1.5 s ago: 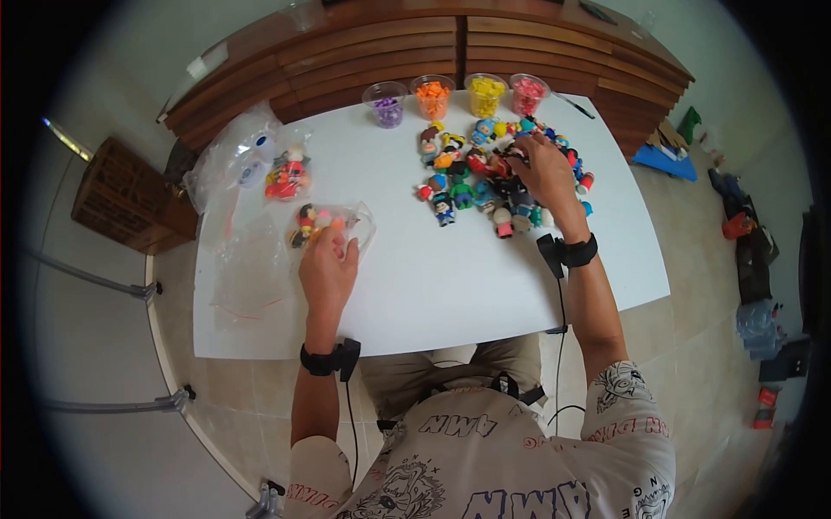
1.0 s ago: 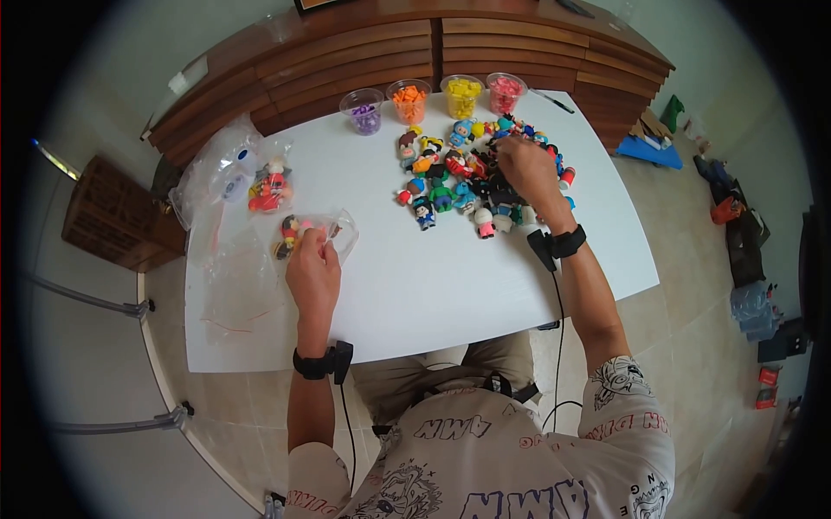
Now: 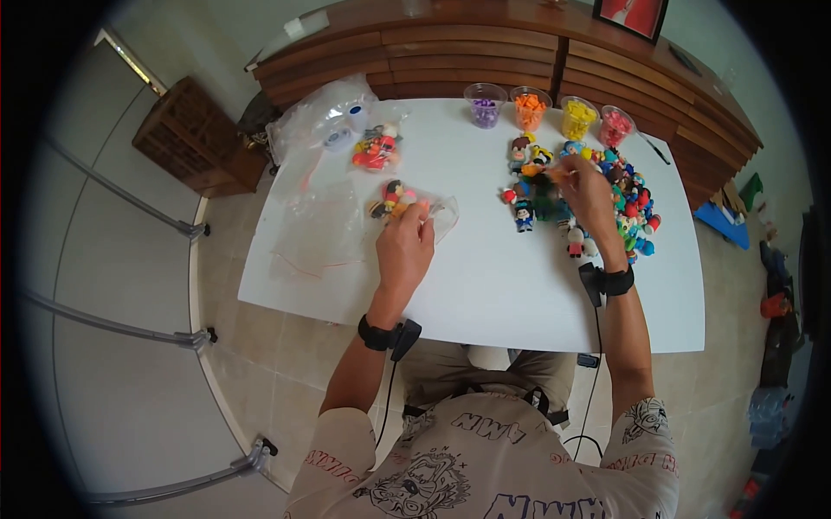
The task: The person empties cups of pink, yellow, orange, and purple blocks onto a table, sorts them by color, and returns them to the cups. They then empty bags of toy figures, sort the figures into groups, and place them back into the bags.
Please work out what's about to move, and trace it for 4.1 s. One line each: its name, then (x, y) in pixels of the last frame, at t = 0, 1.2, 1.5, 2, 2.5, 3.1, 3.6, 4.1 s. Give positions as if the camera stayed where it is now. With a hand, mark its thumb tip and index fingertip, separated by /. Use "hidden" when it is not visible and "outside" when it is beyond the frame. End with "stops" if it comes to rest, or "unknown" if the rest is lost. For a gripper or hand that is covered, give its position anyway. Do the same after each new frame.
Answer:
clear zip bag of orange and mixed figures: (413, 209) (376, 183) (413, 201) (427, 203) (426, 200) (420, 200) (410, 204) (393, 192)
orange figure with brown hair: (551, 171) (378, 169) (420, 204) hidden hidden hidden hidden hidden
orange figure with green hat: (532, 169) (532, 169) (532, 169) (530, 170) (530, 171) (439, 199) (421, 205) (401, 188)
left hand: (427, 224)/(422, 219) (339, 162)/(337, 162) (410, 200)/(402, 199) (421, 199)/(411, 204) (433, 199)/(417, 201) (427, 189)/(423, 190) (395, 181)/(394, 183) (349, 170)/(350, 173)
right hand: (568, 176)/(569, 161) (405, 158)/(414, 169) (448, 192)/(453, 202) (543, 172)/(538, 162) (537, 178)/(539, 175) (428, 199)/(437, 206) (436, 192)/(434, 197) (420, 170)/(408, 152)

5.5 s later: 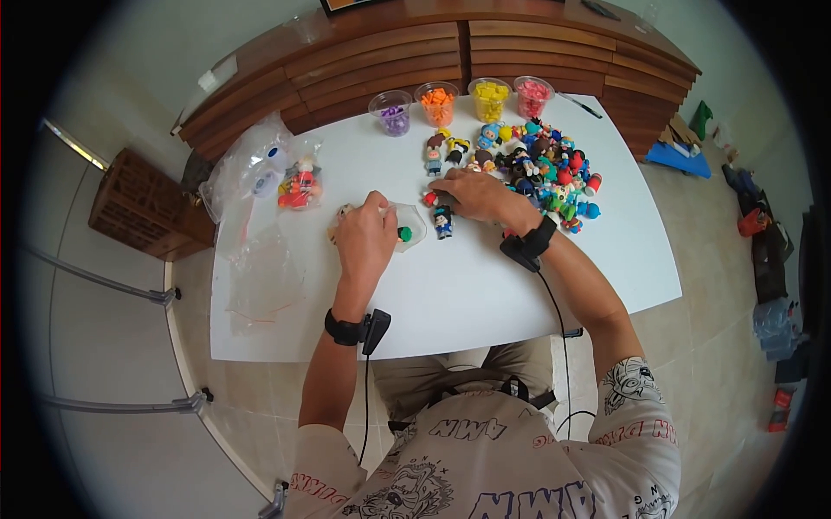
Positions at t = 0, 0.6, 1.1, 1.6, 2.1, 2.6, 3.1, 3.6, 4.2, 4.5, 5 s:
clear zip bag of orange and mixed figures: (383, 226) (382, 225) (374, 221) (347, 228) (351, 225) (337, 220) (354, 218) (372, 206) (366, 209) (341, 168) (337, 161)
red figure with blue cap: (434, 197) (452, 179) (379, 200) (348, 197) (356, 204) (323, 225) (348, 228) (370, 202) (365, 197) (339, 155) hidden
left hand: (389, 210)/(383, 210) (389, 206)/(379, 206) (366, 193)/(360, 196) (331, 187)/(328, 192) (329, 189)/(326, 194) (306, 197)/(298, 203) (321, 194)/(315, 184) (359, 187)/(366, 193) (364, 204)/(366, 198) (335, 160)/(335, 164) (312, 156)/(301, 146)
right hand: (453, 202)/(437, 188) (461, 187)/(456, 173) (385, 193)/(385, 173) (366, 202)/(362, 191) (387, 195)/(392, 198) (346, 184)/(356, 180) (366, 186)/(370, 184) (378, 178)/(381, 181) (377, 162)/(373, 170) (354, 126)/(351, 134) (349, 128)/(348, 135)

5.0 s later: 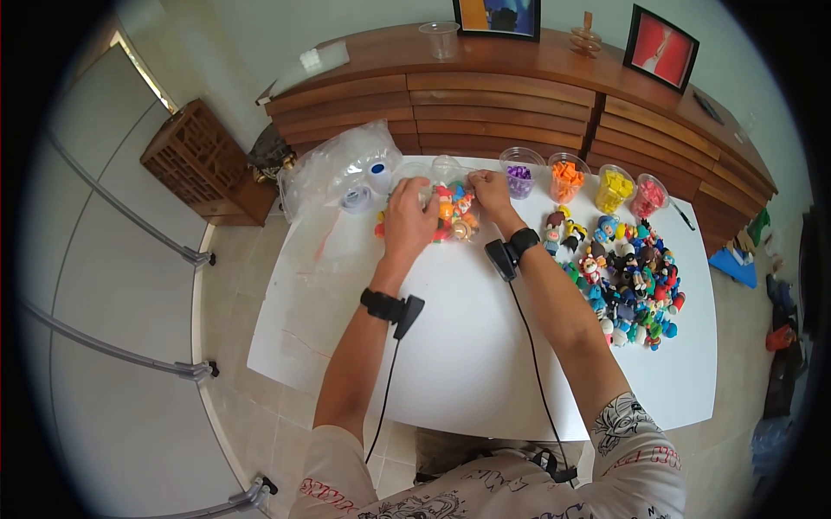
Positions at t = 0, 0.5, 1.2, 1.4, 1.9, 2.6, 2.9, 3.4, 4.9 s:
clear zip bag of mostly red figures: (388, 219) (388, 219) (415, 216) (417, 220) (412, 222) (407, 216) stops
clear zip bag with red seal: hidden hidden hidden hidden hidden hidden hidden (344, 309) (506, 334)
left hand: (437, 199)/(426, 181) (434, 156)/(420, 142) (420, 214)/(409, 185) (419, 212)/(409, 184) (403, 211)/(390, 182) (404, 240)/(393, 204) (393, 248)/(373, 209) (341, 329)/(335, 322) (493, 340)/(496, 299)
right hand: (469, 172)/(465, 178) (469, 172)/(464, 177) (448, 210)/(463, 188) (440, 221)/(452, 194) (436, 241)/(449, 194) (439, 243)/(446, 196) (471, 260)/(495, 205) (551, 378)/(542, 367) (534, 332)/(530, 350)

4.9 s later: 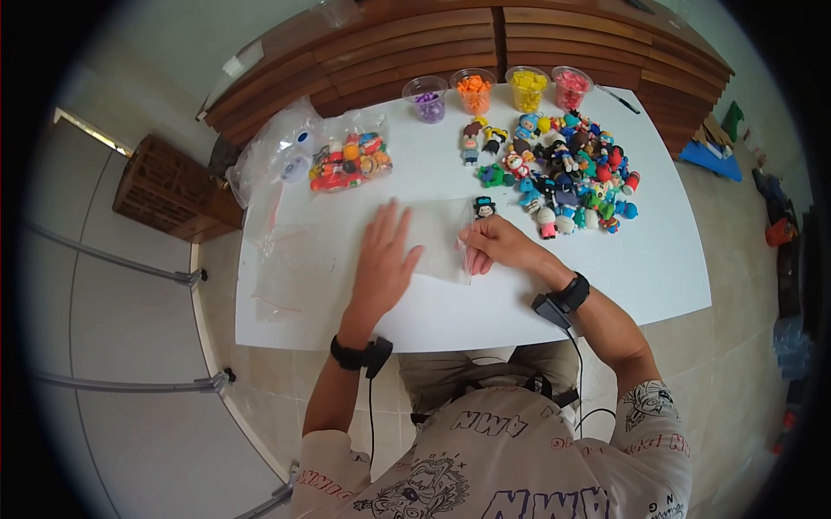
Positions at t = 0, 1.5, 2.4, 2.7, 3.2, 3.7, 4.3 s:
clear zip bag with red seal: (431, 241) (434, 231) (428, 225) (427, 222) (424, 221) (424, 223) (410, 235)
red and white figure: (517, 163) (516, 158) (504, 140) (542, 98) (526, 123) (514, 131) (459, 199)
light blue and yellow figure: (526, 127) (526, 127) (526, 127) (526, 127) (523, 124) (494, 161) (446, 225)
left hand: (418, 248)/(408, 209) (443, 222)/(435, 226) (433, 222)/(426, 228) (433, 221)/(426, 228) (435, 220)/(427, 225) (431, 216)/(424, 222) (430, 208)/(429, 209)
right hand: (461, 234)/(465, 254) (518, 164)/(513, 151) (504, 143)/(501, 139) (525, 95)/(540, 107) (514, 146)/(531, 130) (518, 144)/(516, 132) (449, 212)/(454, 199)

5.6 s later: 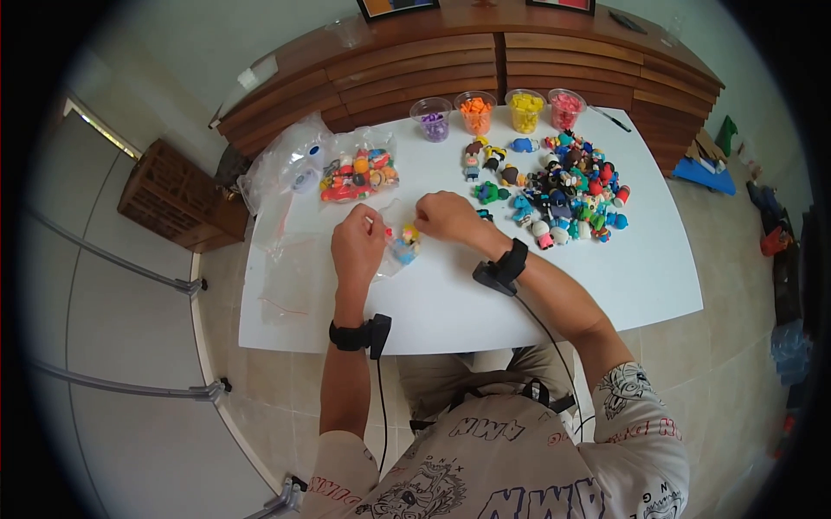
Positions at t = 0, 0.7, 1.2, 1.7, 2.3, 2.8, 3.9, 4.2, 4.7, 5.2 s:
clear zip bag with red seal: (395, 241) (409, 235) (410, 237) (409, 243) (408, 245) (402, 244) (395, 236) (387, 237) (349, 220) (398, 224)
red and white figure: (390, 235) hidden hidden hidden hidden hidden (367, 228) (363, 226) (366, 222) (370, 219)
green and blue figure: (488, 192) (471, 198) (456, 204) (424, 239) (417, 239) (407, 242) hidden hidden (352, 216) (386, 214)
brown-haired figure in yellow: (512, 176) (493, 187) (477, 197) (446, 228) (431, 237) (418, 234) hidden hidden hidden hidden
blue figure with black top hat: (484, 217) (484, 217) (484, 217) (484, 217) (484, 217) hidden (474, 222) (432, 223) (355, 226) (374, 229)
left hand: (370, 217)/(370, 219) (412, 217)/(409, 216) (417, 212)/(413, 214) (409, 218)/(407, 218) (399, 220)/(397, 220) (385, 226)/(383, 225) (418, 222)/(414, 224) (407, 218)/(403, 221) (324, 196)/(321, 198) (417, 215)/(412, 215)
right hand: (418, 222)/(427, 220) (478, 187)/(485, 174) (462, 216)/(470, 199) (441, 211)/(444, 211) (439, 240)/(443, 241) (428, 220)/(432, 227) (475, 236)/(469, 207) (428, 227)/(425, 205) (376, 195)/(383, 197) (455, 210)/(458, 210)

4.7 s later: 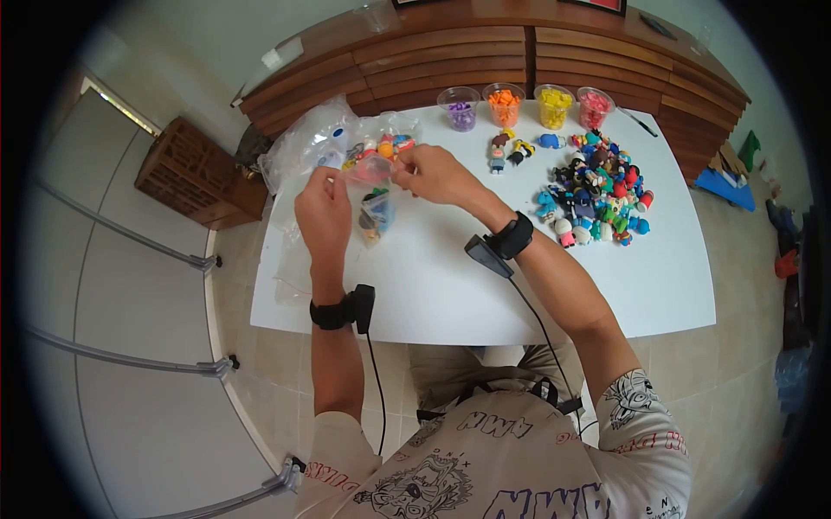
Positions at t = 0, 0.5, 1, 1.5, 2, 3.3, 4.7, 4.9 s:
clear zip bag with red seal: (371, 204) (420, 211) (425, 211) (426, 214) (426, 214) (427, 211) (383, 213) (393, 209)
green and blue figure: (374, 200) (408, 200) (411, 201) (418, 201) (418, 201) hidden hidden hidden
blue figure with black top hat: (378, 210) (397, 214) (413, 218) (427, 221) (427, 221) hidden hidden hidden
white and pink figure: (558, 230) (552, 229) (546, 228) (539, 233) (523, 208) (517, 205) stops
light blue animal figure: (547, 205) (547, 205) (547, 205) (535, 199) (531, 194) stops
white and pale blue figure: (582, 232) (582, 232) (561, 224) (544, 221) (539, 215) stops
black and white figure: hidden hidden hidden hidden hidden (570, 167) (384, 198) (396, 204)
left hand: (347, 178)/(344, 180) (440, 204)/(436, 203) (455, 209)/(449, 198) (539, 254)/(532, 204) (520, 219)/(520, 182) (429, 197)/(426, 193) (367, 175)/(366, 179) (369, 180)/(367, 181)
right hand: (401, 181)/(407, 183) (479, 201)/(482, 202) (569, 246)/(570, 221) (549, 190)/(554, 158) (643, 194)/(650, 185) (568, 172)/(576, 167) (395, 212)/(387, 207) (439, 184)/(430, 177)

